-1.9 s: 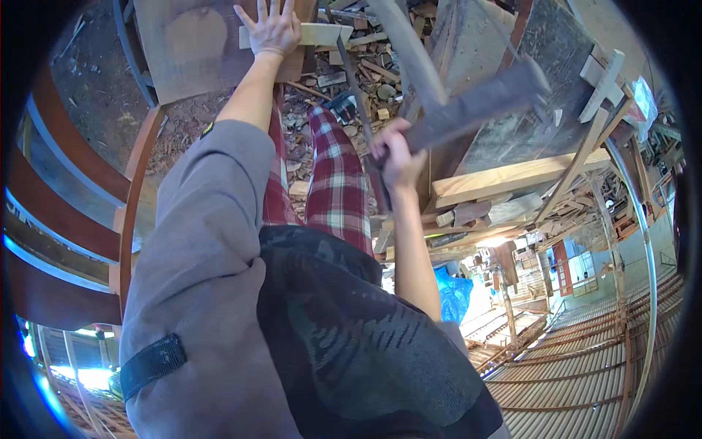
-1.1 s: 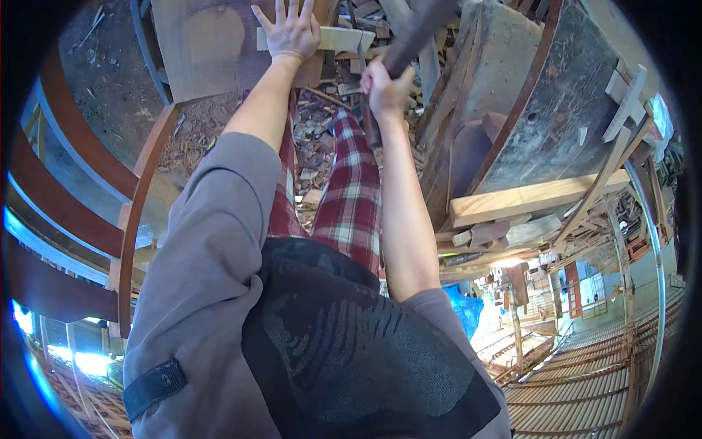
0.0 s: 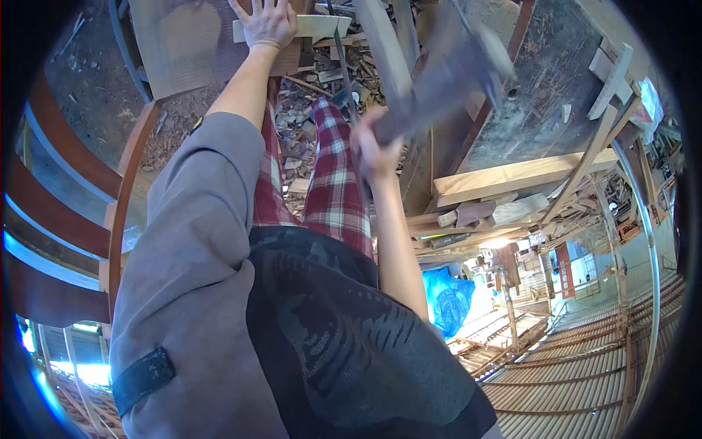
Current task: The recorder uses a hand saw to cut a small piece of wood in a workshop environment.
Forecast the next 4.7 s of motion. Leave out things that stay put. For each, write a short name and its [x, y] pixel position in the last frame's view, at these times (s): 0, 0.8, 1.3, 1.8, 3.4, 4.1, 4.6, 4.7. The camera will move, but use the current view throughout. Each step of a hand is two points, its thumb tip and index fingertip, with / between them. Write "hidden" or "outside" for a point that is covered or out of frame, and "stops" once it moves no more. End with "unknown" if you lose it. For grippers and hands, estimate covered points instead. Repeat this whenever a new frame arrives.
wooden frame hand saw: [384, 49] [427, 83] [398, 69] [394, 69] [409, 59] outside [438, 29] [421, 28]
right hand: [355, 117]/[358, 120] [387, 234]/[391, 234] [374, 183]/[375, 183] [376, 186]/[377, 186] [382, 190]/[381, 188] outside [434, 154]/[430, 155] [407, 169]/[410, 166]

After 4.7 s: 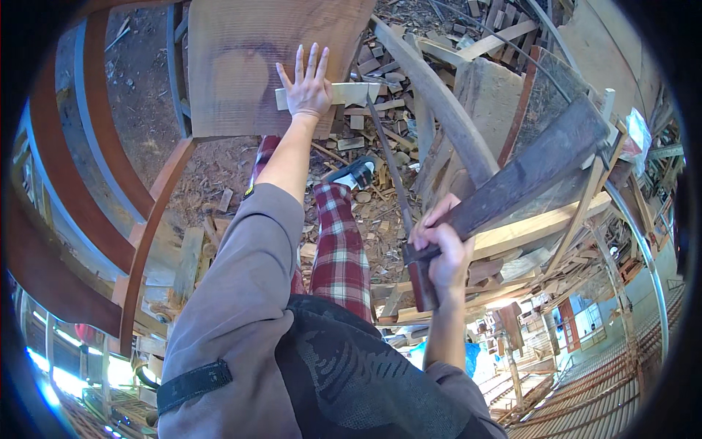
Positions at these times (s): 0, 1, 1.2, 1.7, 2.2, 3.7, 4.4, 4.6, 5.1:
wooden frame hand saw: [444, 104] [425, 143] [437, 148] [436, 151] [437, 158] [421, 146] [444, 131] [482, 105] [595, 7]
small pale wood piece: [333, 94] [329, 95] [334, 100] [336, 105] [331, 106] [334, 110] [332, 106] [337, 109] [331, 110]
left hand: [324, 81]/[328, 51] [320, 79]/[322, 49] [324, 81]/[327, 51] [325, 85]/[327, 56] [321, 90]/[322, 60] [323, 94]/[321, 61] [324, 89]/[324, 60] [335, 102]/[330, 71] [321, 126]/[327, 93]
right hand: [432, 226]/[434, 223] [392, 232]/[395, 232] [402, 248]/[404, 247] [401, 270]/[407, 267] [405, 265]/[408, 265] [383, 241]/[387, 237] [416, 179]/[413, 189] [456, 133]/[450, 145] [543, 81]/[542, 97]

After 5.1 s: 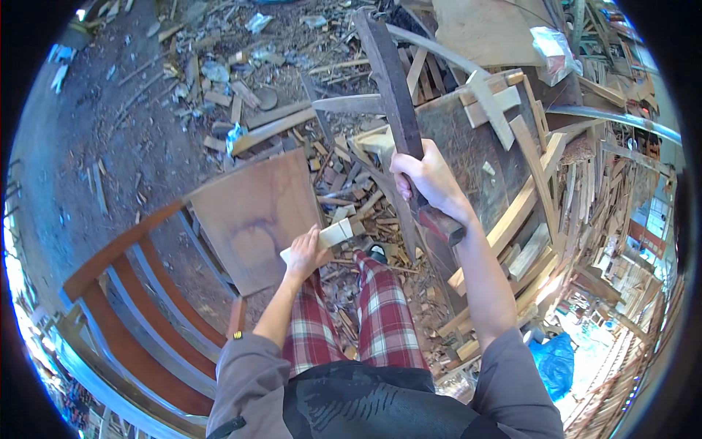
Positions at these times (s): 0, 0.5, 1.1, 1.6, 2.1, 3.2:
wooden frame hand saw: [356, 104] [393, 0] [437, 34] [440, 38] [537, 24] hidden
small pale wood piece: [322, 238] [259, 255] [249, 282] [258, 264] [255, 256] [425, 252]
left hand: [323, 252]/[313, 229] [272, 270]/[249, 263] [266, 292]/[239, 288] [272, 278]/[246, 272] [268, 272]/[241, 265] [413, 264]/[435, 237]
right hand: [392, 160]/[398, 170] [432, 18]/[440, 25] [460, 57]/[456, 58] [469, 54]/[481, 48] [519, 109]/[508, 94] [470, 356]/[473, 341]

